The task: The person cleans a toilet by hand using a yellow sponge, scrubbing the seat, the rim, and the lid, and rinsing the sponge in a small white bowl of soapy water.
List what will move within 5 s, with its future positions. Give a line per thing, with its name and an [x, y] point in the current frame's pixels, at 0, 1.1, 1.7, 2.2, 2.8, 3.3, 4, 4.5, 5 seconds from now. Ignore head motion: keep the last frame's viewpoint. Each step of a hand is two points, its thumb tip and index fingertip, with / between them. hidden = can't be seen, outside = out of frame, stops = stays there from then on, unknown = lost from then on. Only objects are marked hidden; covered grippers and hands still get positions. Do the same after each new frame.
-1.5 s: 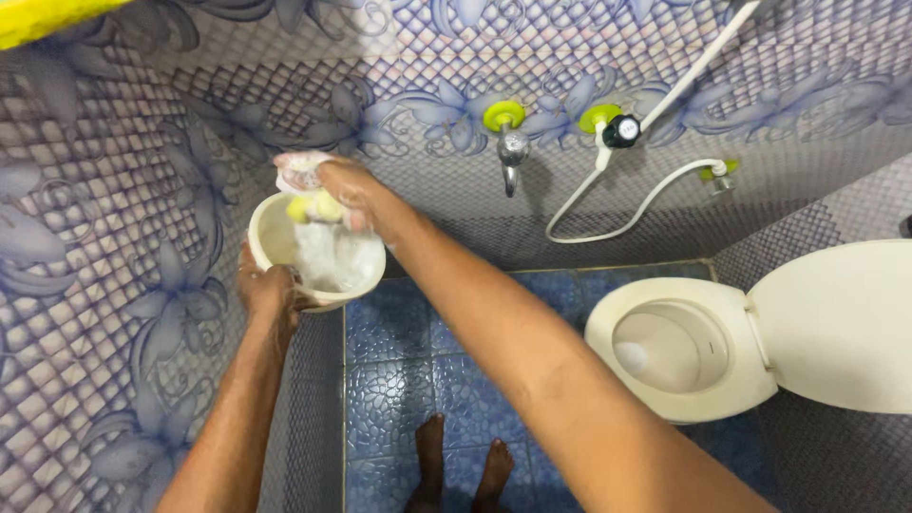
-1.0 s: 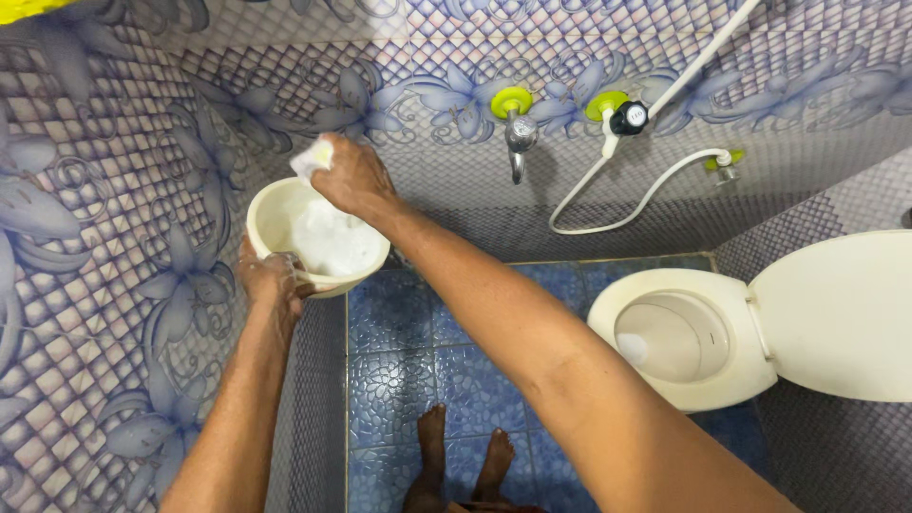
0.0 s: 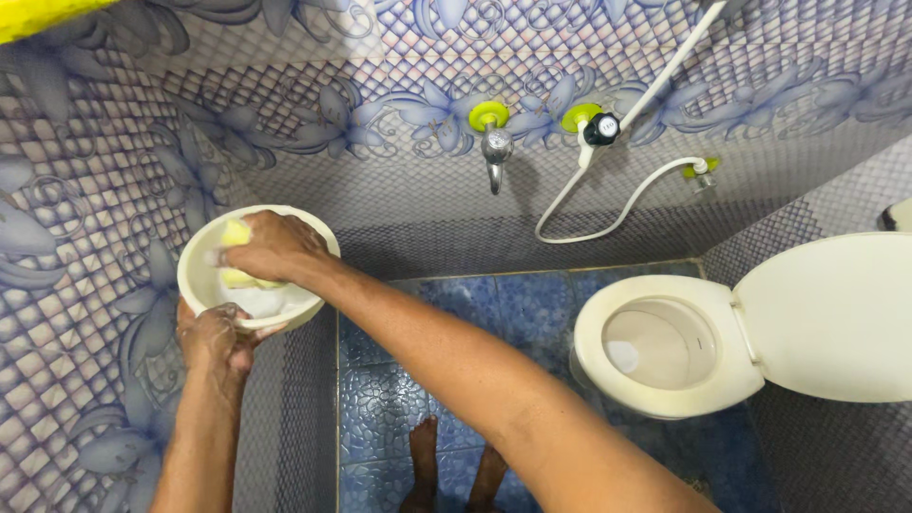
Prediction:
white plastic bowl: [258, 271] [268, 349] [304, 378] [308, 404] [297, 467] [321, 473] [293, 471] [333, 415] [388, 333]
yellow sponge: [238, 252] [282, 324] [273, 338] [329, 397] [258, 443] [340, 439] [252, 461] [354, 378] [419, 289]
left hand: [236, 312]/[205, 276] [251, 399]/[197, 364] [285, 414]/[244, 376] [289, 452]/[252, 407] outside/[237, 478] outside/[253, 494] outside/[237, 489] [308, 471]/[262, 424] [360, 379]/[317, 323]
right hand: [220, 258]/[237, 241] [279, 349]/[251, 324] [279, 346]/[278, 330] [322, 436]/[312, 380] [247, 456]/[263, 430] outside/[313, 473] [249, 469]/[248, 452] [318, 455]/[308, 404] [413, 288]/[424, 280]

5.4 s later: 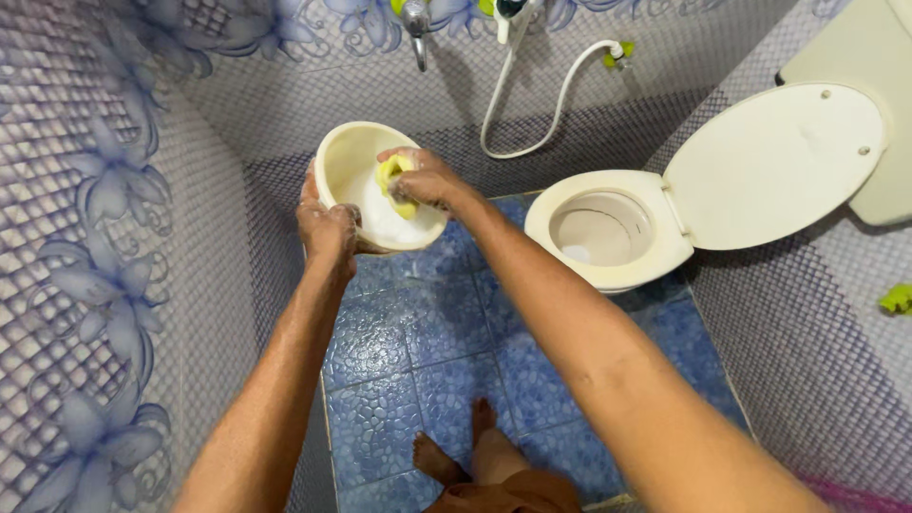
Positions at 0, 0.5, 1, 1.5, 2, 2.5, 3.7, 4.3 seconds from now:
white plastic bowl: [379, 187] [450, 154] [462, 136] [455, 99] [490, 41] [479, 107] [749, 319] [853, 388]
yellow sponge: [396, 184] [453, 160] [463, 134] [551, 138] [546, 156] [541, 172] [747, 375] [739, 402]
left hand: [353, 214]/[319, 160] [425, 168]/[403, 116] [426, 142]/[425, 104] [415, 107]/[416, 53] [445, 69]/outside [433, 123]/[443, 61] [705, 303]/[755, 261] [823, 366]/[891, 336]
right hand: [387, 190]/[378, 165] [451, 160]/[457, 147] [466, 142]/[456, 119] [539, 129]/[555, 133] [530, 123]/[535, 116] [529, 175]/[532, 168] [741, 360]/[742, 356] [748, 391]/[748, 390]

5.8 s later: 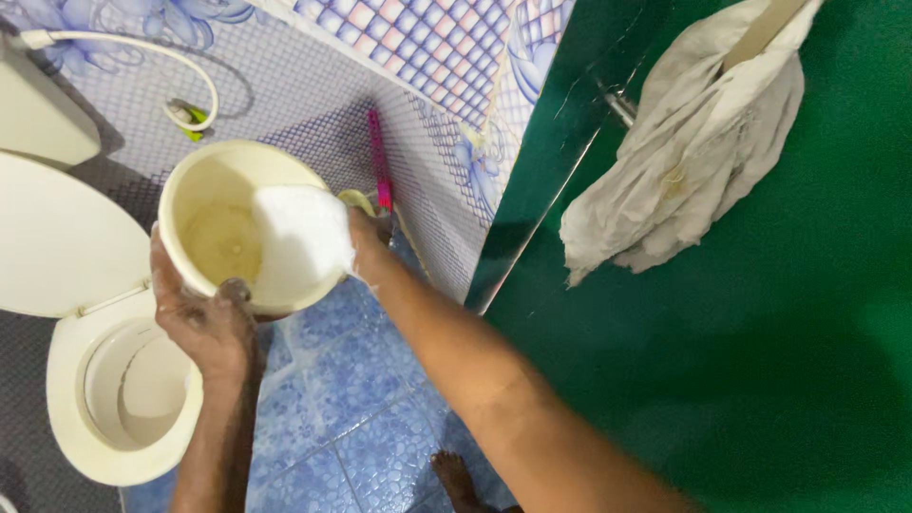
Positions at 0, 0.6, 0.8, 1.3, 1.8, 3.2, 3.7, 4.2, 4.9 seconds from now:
white plastic bowl: [252, 228] [225, 332] [202, 337] [155, 500] outside outside [236, 444] [262, 330] [302, 286]
yellow sponge: [356, 204] [321, 283] [312, 273] [263, 422] outside outside [284, 411] [325, 351] [345, 305]
left hand: [239, 273]/[171, 224] [209, 389]/[139, 344] [191, 406]/[107, 360] outside outside outside [244, 389]/[239, 392] [258, 308]/[244, 286] [312, 274]/[310, 253]
right hand: [324, 205]/[322, 213] [303, 255]/[303, 266] [294, 262]/[296, 275] [257, 448]/[213, 403] outside outside [242, 435]/[264, 377] [318, 371]/[307, 341] [320, 320]/[339, 291]

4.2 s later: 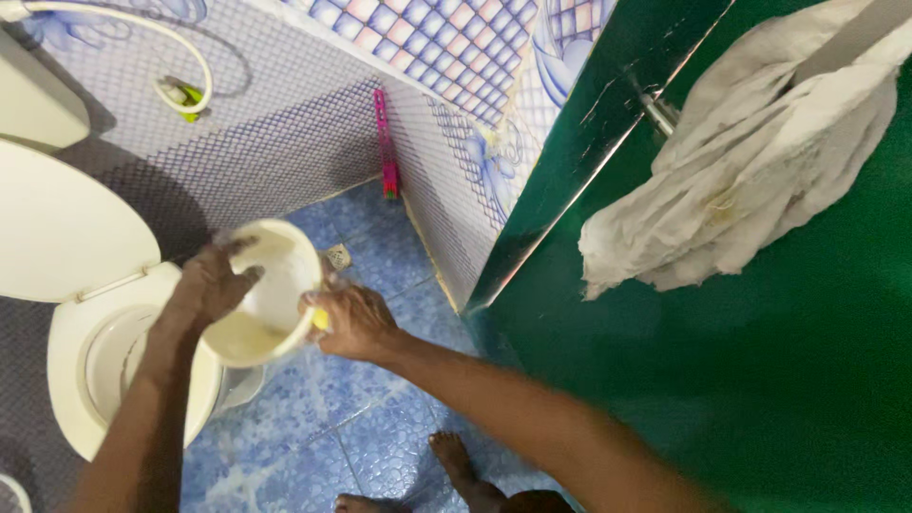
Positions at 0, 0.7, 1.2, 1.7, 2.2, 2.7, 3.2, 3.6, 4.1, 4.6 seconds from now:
white plastic bowl: [261, 292] [302, 252] [255, 376] [214, 462] [92, 464] [34, 497] outside outside outside outside
yellow sponge: [321, 318] [343, 275] [334, 387] [297, 456] [297, 405] [211, 462] outside outside outside outside
left hand: [257, 272]/[244, 248] [312, 242]/[312, 221] [270, 372]/[264, 351] [190, 504]/[154, 493] outside outside outside outside outside outside
right hand: [314, 336]/[304, 306] [318, 287]/[338, 261] [324, 408]/[317, 382] [291, 480]/[281, 464] [281, 384]/[285, 375] [156, 414]/[151, 411] outside outside outside outside

